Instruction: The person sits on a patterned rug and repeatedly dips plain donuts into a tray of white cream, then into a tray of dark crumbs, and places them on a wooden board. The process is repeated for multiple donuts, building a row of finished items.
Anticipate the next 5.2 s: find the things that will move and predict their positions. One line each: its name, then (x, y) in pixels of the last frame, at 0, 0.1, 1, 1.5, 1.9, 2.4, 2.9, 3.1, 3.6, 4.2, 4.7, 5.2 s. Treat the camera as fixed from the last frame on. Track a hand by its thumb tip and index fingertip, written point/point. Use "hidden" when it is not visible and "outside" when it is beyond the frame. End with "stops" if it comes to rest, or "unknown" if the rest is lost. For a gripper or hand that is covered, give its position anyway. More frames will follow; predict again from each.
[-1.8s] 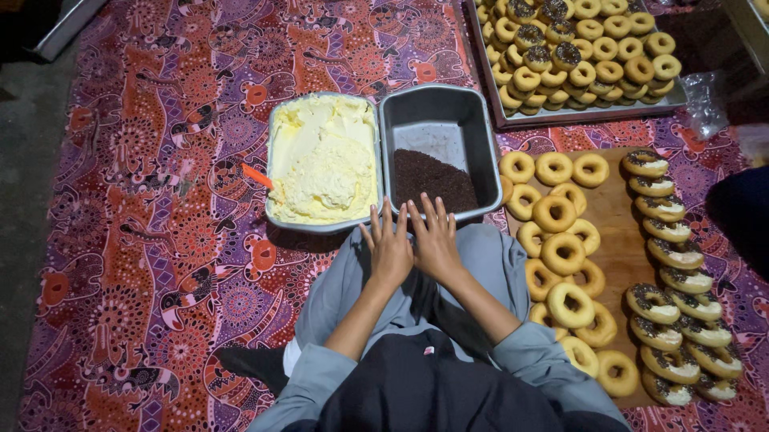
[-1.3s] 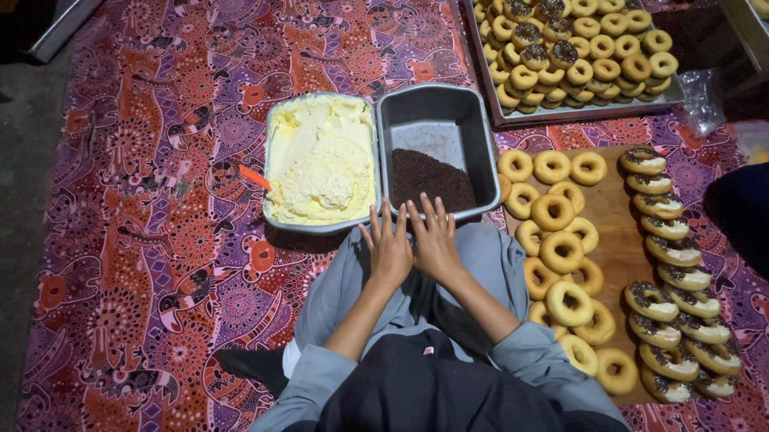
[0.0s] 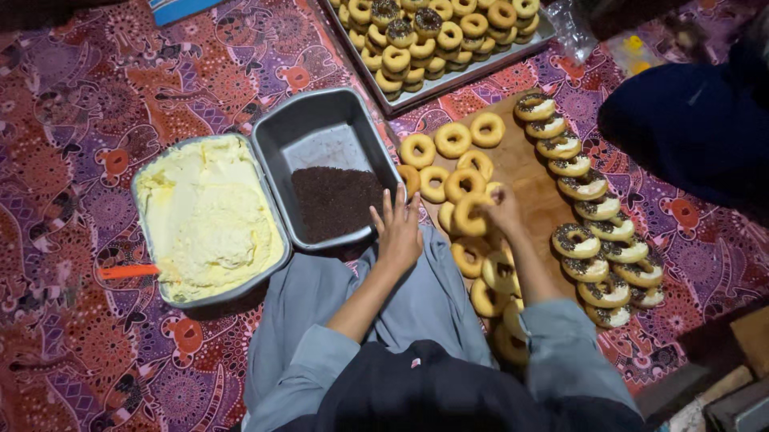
golden ring donut: (473, 214) (469, 190) (242, 276) (149, 330) (153, 323) (185, 284) (209, 296) (221, 328) (238, 314) (330, 209) (350, 224) (564, 230)
golden ring donut: (464, 186) (464, 186) (264, 284) (232, 314) (231, 313) (235, 299) (262, 293) (251, 289) (251, 289) (252, 288) (279, 280) (364, 257)
left hand: (419, 233)/(415, 195) (417, 234)/(412, 196) (221, 291)/(239, 270) (184, 323)/(209, 296) (186, 324)/(210, 293) (192, 324)/(211, 291) (234, 312)/(249, 284) (224, 311)/(248, 282) (260, 302)/(275, 281) (219, 304)/(240, 280) (247, 293)/(267, 270) (336, 259)/(360, 244)
right hand: (478, 200)/(490, 190) (479, 189)/(491, 178) (281, 288)/(271, 264) (216, 314)/(185, 307) (215, 314)/(193, 302) (220, 303)/(206, 280) (246, 310)/(229, 282) (270, 329)/(243, 310) (284, 316)/(263, 292) (340, 222)/(333, 206) (378, 219)/(362, 208) (582, 242)/(592, 227)

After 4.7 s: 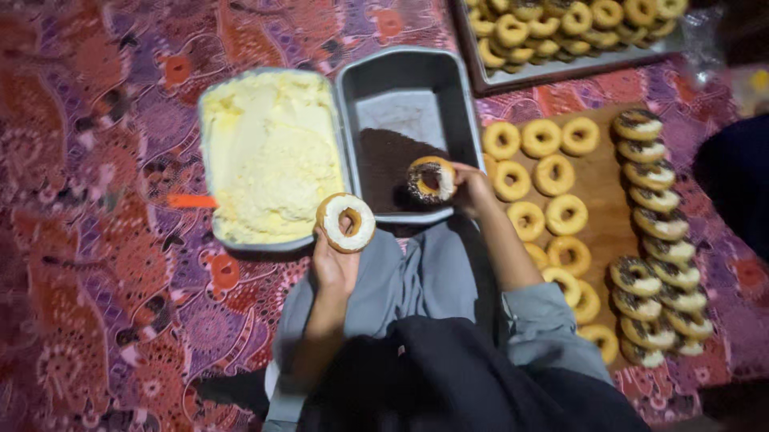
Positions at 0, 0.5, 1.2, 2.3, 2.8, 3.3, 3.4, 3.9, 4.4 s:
golden ring donut: (430, 180) (633, 234) (631, 250) stops
golden ring donut: (346, 222) (435, 218) (425, 255) (556, 203) (624, 231) (626, 219) stops
golden ring donut: (579, 136) (579, 136) (579, 136) (579, 136) (579, 136) (579, 136) (579, 136) (590, 119) (534, 147)
golden ring donut: (541, 138) (541, 138) (541, 138) (541, 138) (541, 138) (541, 138) (541, 138) (541, 138) (517, 163)
left hand: (315, 229)/(334, 208) (413, 214)/(435, 203) (406, 229)/(418, 230) (368, 235)/(381, 234) (409, 237)/(419, 237) (410, 235)/(421, 234) (406, 233)/(417, 232) (394, 226)/(402, 222) (410, 224)/(416, 218)
right hand: (454, 180)/(438, 164) (649, 250)/(662, 237) (451, 232)/(429, 229) (579, 215)/(581, 201) (646, 239)/(662, 230) (609, 239)/(664, 209) (612, 226)/(665, 204) (586, 116)/(598, 122) (525, 154)/(536, 137)

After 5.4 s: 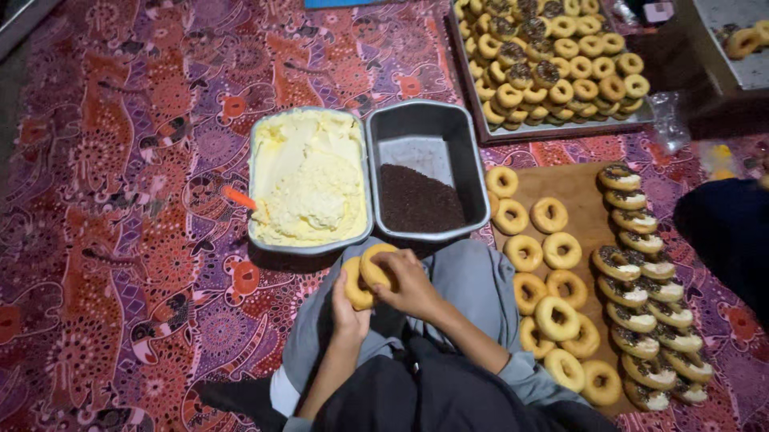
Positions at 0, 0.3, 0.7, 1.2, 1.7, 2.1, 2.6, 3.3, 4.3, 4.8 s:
golden ring donut: (381, 266) (373, 269) (354, 281) (330, 191) (303, 206) (318, 202) (307, 219) (333, 258) (373, 252) (387, 227)
golden ring donut: (357, 284) (361, 287) (335, 279) (301, 281) (294, 266) (300, 261) (301, 262) (320, 261) (349, 253) (349, 264)
left hand: (340, 272)/(359, 259) (344, 270)/(357, 259) (324, 282)/(331, 273) (270, 285)/(297, 265) (261, 274)/(277, 254) (265, 265)/(287, 243) (267, 268)/(289, 250) (298, 255)/(322, 241) (327, 248)/(353, 234) (318, 257)/(345, 245)
right hand: (374, 289)/(374, 259) (391, 302)/(378, 273) (367, 309)/(357, 285) (340, 210)/(325, 195) (313, 234)/(303, 218) (322, 216)/(311, 204) (313, 235)/(305, 219) (356, 279)/(345, 257) (381, 275)/(380, 248) (398, 245)/(389, 219)

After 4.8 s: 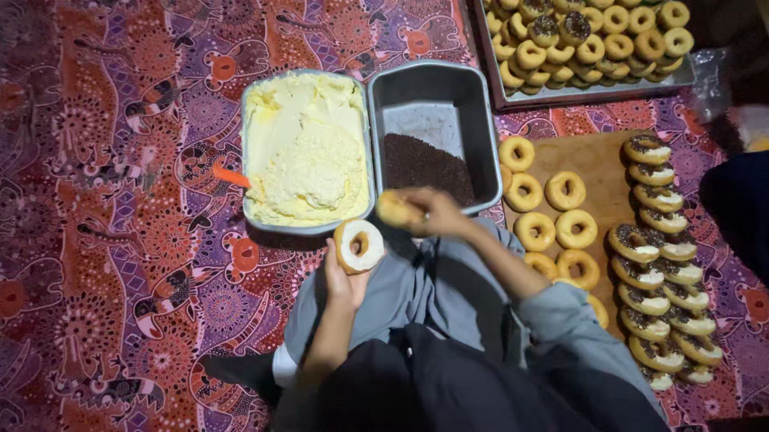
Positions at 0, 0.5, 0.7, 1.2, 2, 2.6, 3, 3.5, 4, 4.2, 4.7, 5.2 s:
golden ring donut: (399, 210) (423, 186) (453, 197) (621, 213) (625, 226) stops
golden ring donut: (358, 246) (363, 243) (373, 241) (442, 241) (452, 177) (465, 199) (613, 208) (616, 202) stops
golden ring donut: (565, 191) (565, 191) (565, 191) (565, 191) (565, 191) (565, 191) (565, 191) (565, 191) (528, 159) (538, 151) (454, 210) (312, 192)
golden ring donut: (517, 154) (517, 154) (517, 154) (517, 154) (517, 154) (517, 154) (517, 154) (517, 154) (517, 154) (526, 159) (403, 254) (302, 273)
left hand: (326, 239)/(353, 224) (332, 235)/(358, 223) (343, 234)/(370, 222) (415, 229)/(442, 224) (381, 232)/(394, 237) (359, 241)/(373, 243) (390, 233)/(405, 238) (399, 233)/(413, 237) (395, 231)/(408, 234) (393, 231)/(405, 233) (400, 252)/(392, 237) (273, 269)/(290, 253)
right hand: (410, 226)/(401, 197) (423, 188)/(416, 183) (473, 187)/(459, 181) (634, 217)/(645, 210) (462, 176)/(454, 169) (490, 197)/(474, 184) (625, 218)/(639, 212) (621, 209)/(619, 205) (521, 167)/(532, 167) (522, 155)/(538, 154) (454, 198)/(449, 190) (319, 202)/(311, 191)

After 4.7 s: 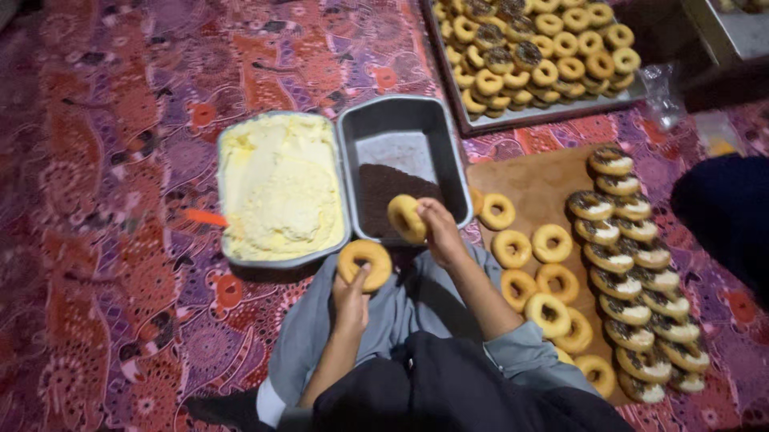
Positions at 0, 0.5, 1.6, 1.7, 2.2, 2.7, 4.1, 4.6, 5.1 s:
golden ring donut: (407, 218) (279, 208) (248, 277) (271, 262) (300, 293) (324, 285) (321, 310) (359, 242) (395, 211)
golden ring donut: (364, 265) (277, 290) (262, 283) (270, 277) (298, 276) (313, 274) (333, 272) (322, 275) (356, 281)
left hand: (367, 265)/(360, 251) (247, 291)/(263, 274) (245, 275)/(268, 255) (247, 276)/(266, 256) (280, 270)/(304, 255) (303, 269)/(321, 251) (314, 272)/(344, 263) (295, 268)/(321, 253) (336, 274)/(355, 265)
right hand: (415, 209)/(411, 202) (286, 222)/(278, 212) (287, 289)/(262, 272) (293, 283)/(275, 263) (330, 303)/(301, 282) (336, 285)/(340, 252) (340, 327)/(329, 303) (374, 260)/(361, 230) (398, 224)/(399, 218)

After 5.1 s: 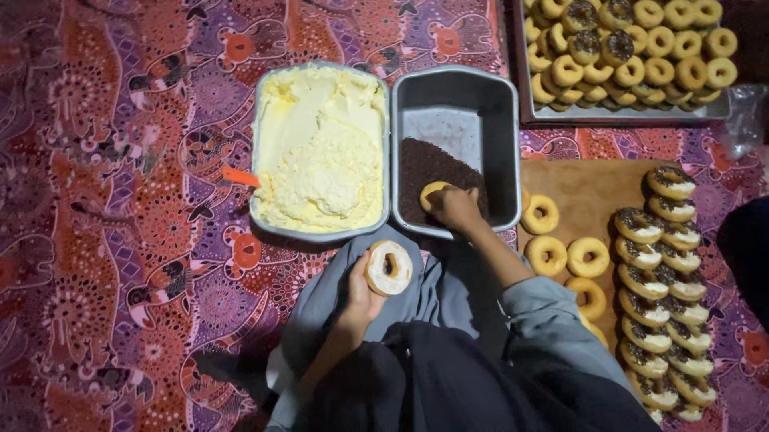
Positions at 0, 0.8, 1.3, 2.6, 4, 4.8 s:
golden ring donut: (437, 198) (625, 196) (644, 200) stops
golden ring donut: (388, 268) (463, 247) (484, 253) (520, 209) (658, 182) (658, 182)
plain golden ring donut: (607, 390) (607, 390) (607, 390) (607, 390) (607, 390) (642, 387)
left hand: (365, 255)/(385, 247) (418, 239)/(445, 230) (439, 243)/(455, 236) (358, 254)/(379, 246) (377, 238)/(402, 232) (395, 247)/(412, 247)
right hand: (434, 209)/(436, 203) (635, 205)/(647, 195) (581, 211)/(573, 202) (543, 213)/(529, 195) (654, 328)/(652, 331) (647, 381)/(654, 389)

